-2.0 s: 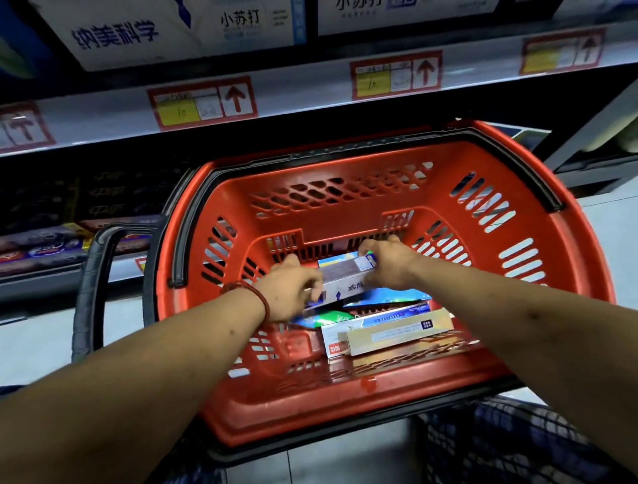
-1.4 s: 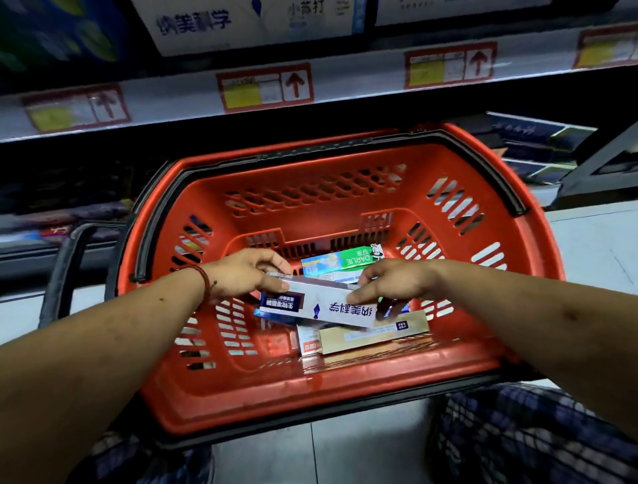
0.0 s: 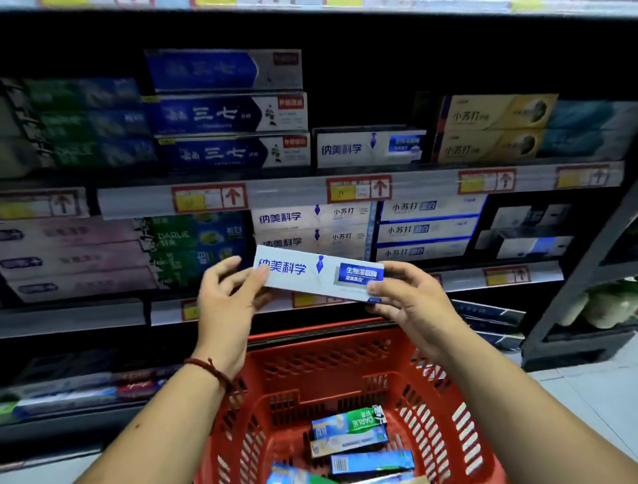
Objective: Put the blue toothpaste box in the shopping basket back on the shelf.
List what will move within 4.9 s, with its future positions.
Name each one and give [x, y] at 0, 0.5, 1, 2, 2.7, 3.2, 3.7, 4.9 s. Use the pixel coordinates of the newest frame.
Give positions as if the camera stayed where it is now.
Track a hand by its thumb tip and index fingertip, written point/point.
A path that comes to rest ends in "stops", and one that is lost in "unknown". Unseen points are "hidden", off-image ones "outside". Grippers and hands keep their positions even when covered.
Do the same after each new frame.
white and blue Namei toothpaste box: [319, 273] [335, 242] [369, 135] [371, 115] [376, 118] stops
green and blue Darlie toothpaste box: [348, 422] [348, 422] [348, 422] [348, 422] [348, 422] [348, 422] [348, 418] [313, 338]
left hand: [264, 269]/[248, 261] [278, 258]/[271, 231] [303, 161]/[303, 120] [338, 154]/[331, 149] [340, 219]/[324, 174] [341, 368]/[328, 337] [324, 438]/[312, 431] [274, 352]/[262, 353]
right hand: [367, 290]/[372, 271] [387, 244]/[390, 228] [435, 147]/[430, 120] [418, 150]/[417, 131] [370, 201]/[386, 158] [354, 369]/[359, 326] [370, 430]/[379, 404] [345, 327]/[356, 327]

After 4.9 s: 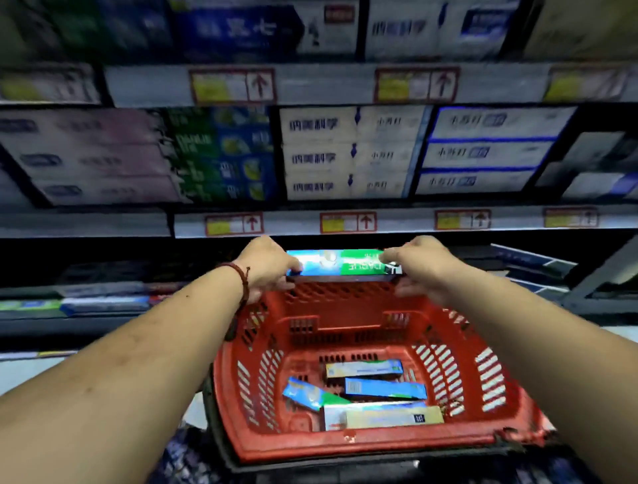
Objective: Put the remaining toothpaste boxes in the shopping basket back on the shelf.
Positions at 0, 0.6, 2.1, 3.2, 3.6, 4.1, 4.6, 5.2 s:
green and blue Darlie toothpaste box: [342, 263] [304, 233] [50, 6] [98, 40] stops
green and blue Darlie toothpaste box: [364, 369] [364, 369] [364, 369] [364, 369] [364, 369] [364, 369] [328, 372] [323, 353]
left hand: [300, 274]/[288, 273] [304, 256]/[300, 223] outside [150, 131]/[133, 92] [284, 281]/[272, 250] [305, 374]/[297, 354] [300, 380]/[288, 370] [293, 344]/[291, 349]
right hand: [378, 256]/[390, 257] [321, 211]/[329, 162] [104, 9]/outside [174, 117]/[196, 60] [312, 284]/[325, 232] [352, 386]/[364, 348] [348, 391]/[365, 365] [344, 348]/[355, 353]

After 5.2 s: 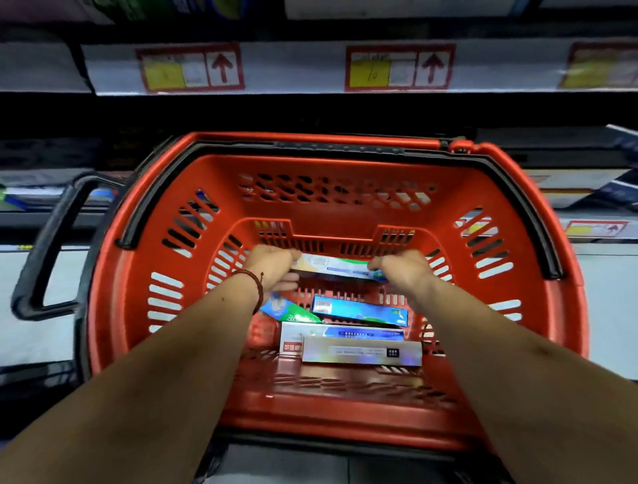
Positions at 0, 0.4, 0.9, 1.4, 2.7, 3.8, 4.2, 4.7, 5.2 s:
green and blue Darlie toothpaste box: [337, 267] [338, 208] [329, 70] hidden hidden hidden hidden hidden hidden
left hand: [300, 257]/[297, 261] [266, 198]/[246, 201] [244, 214]/[256, 136] unknown
right hand: [364, 264]/[377, 270] [409, 212]/[427, 214] outside outside unknown

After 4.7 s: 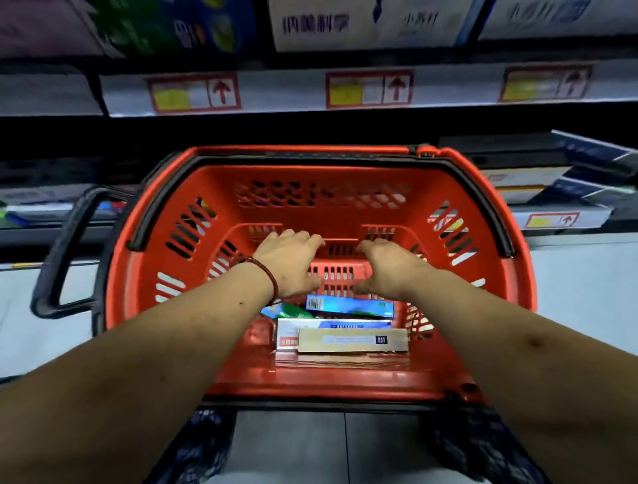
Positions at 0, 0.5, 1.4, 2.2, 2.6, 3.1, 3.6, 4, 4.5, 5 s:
green and blue Darlie toothpaste box: [350, 306] [343, 305] [345, 242] [302, 57] [236, 1] outside hidden hidden hidden hidden
left hand: [324, 278]/[322, 240] [318, 311]/[323, 297] [308, 249]/[304, 232] [313, 133]/[303, 95] [263, 13]/[253, 12] [175, 1]/outside outside unknown
right hand: [352, 290]/[361, 252] [362, 319]/[363, 302] [379, 246]/[386, 223] [324, 86]/[322, 62] [314, 95]/[310, 84] [415, 19]/outside outside unknown

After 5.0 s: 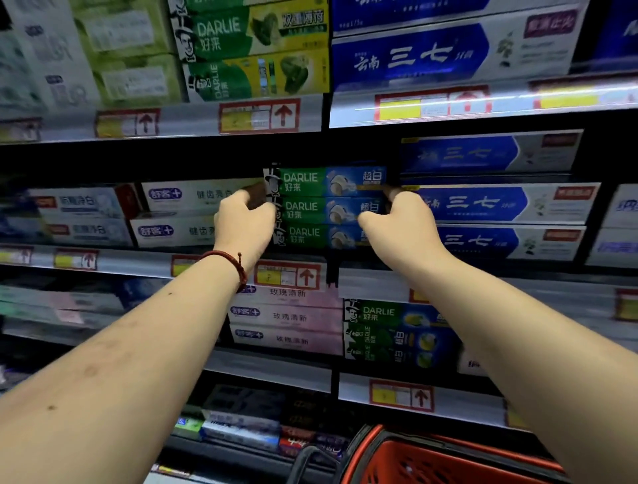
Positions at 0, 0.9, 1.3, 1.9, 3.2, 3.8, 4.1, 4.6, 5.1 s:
green and blue Darlie toothpaste box: outside outside outside outside outside [557, 457] [530, 460] [543, 450] [546, 416]
left hand: [269, 204]/[274, 197] outside/[429, 474] outside outside outside outside/[526, 483] [527, 481]/[505, 451] [462, 420]/[451, 391] [446, 379]/[463, 376]
right hand: [368, 218]/[379, 204] outside/[459, 473] outside outside outside outside/[554, 450] outside/[538, 463] [593, 473]/[607, 474] [604, 441]/[607, 396]

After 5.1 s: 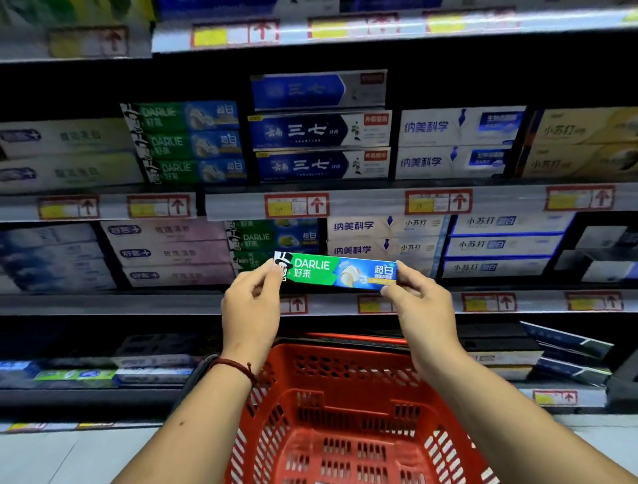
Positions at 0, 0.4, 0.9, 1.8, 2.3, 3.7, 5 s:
green and blue Darlie toothpaste box: [335, 271] [261, 192] [171, 96] [169, 81] [173, 81] hidden hidden
pale gold toothpaste box: hidden hidden hidden hidden hidden outside [394, 366]
left hand: [279, 263]/[288, 258] [199, 197]/[199, 185] [121, 113]/[112, 97] [142, 120]/[140, 116] [205, 165]/[197, 145] outside [342, 338]/[330, 358]
right hand: [383, 289]/[385, 260] [321, 215]/[320, 182] [231, 100]/[233, 90] [227, 98]/[233, 96] [253, 166]/[265, 140] outside [448, 339]/[453, 362]

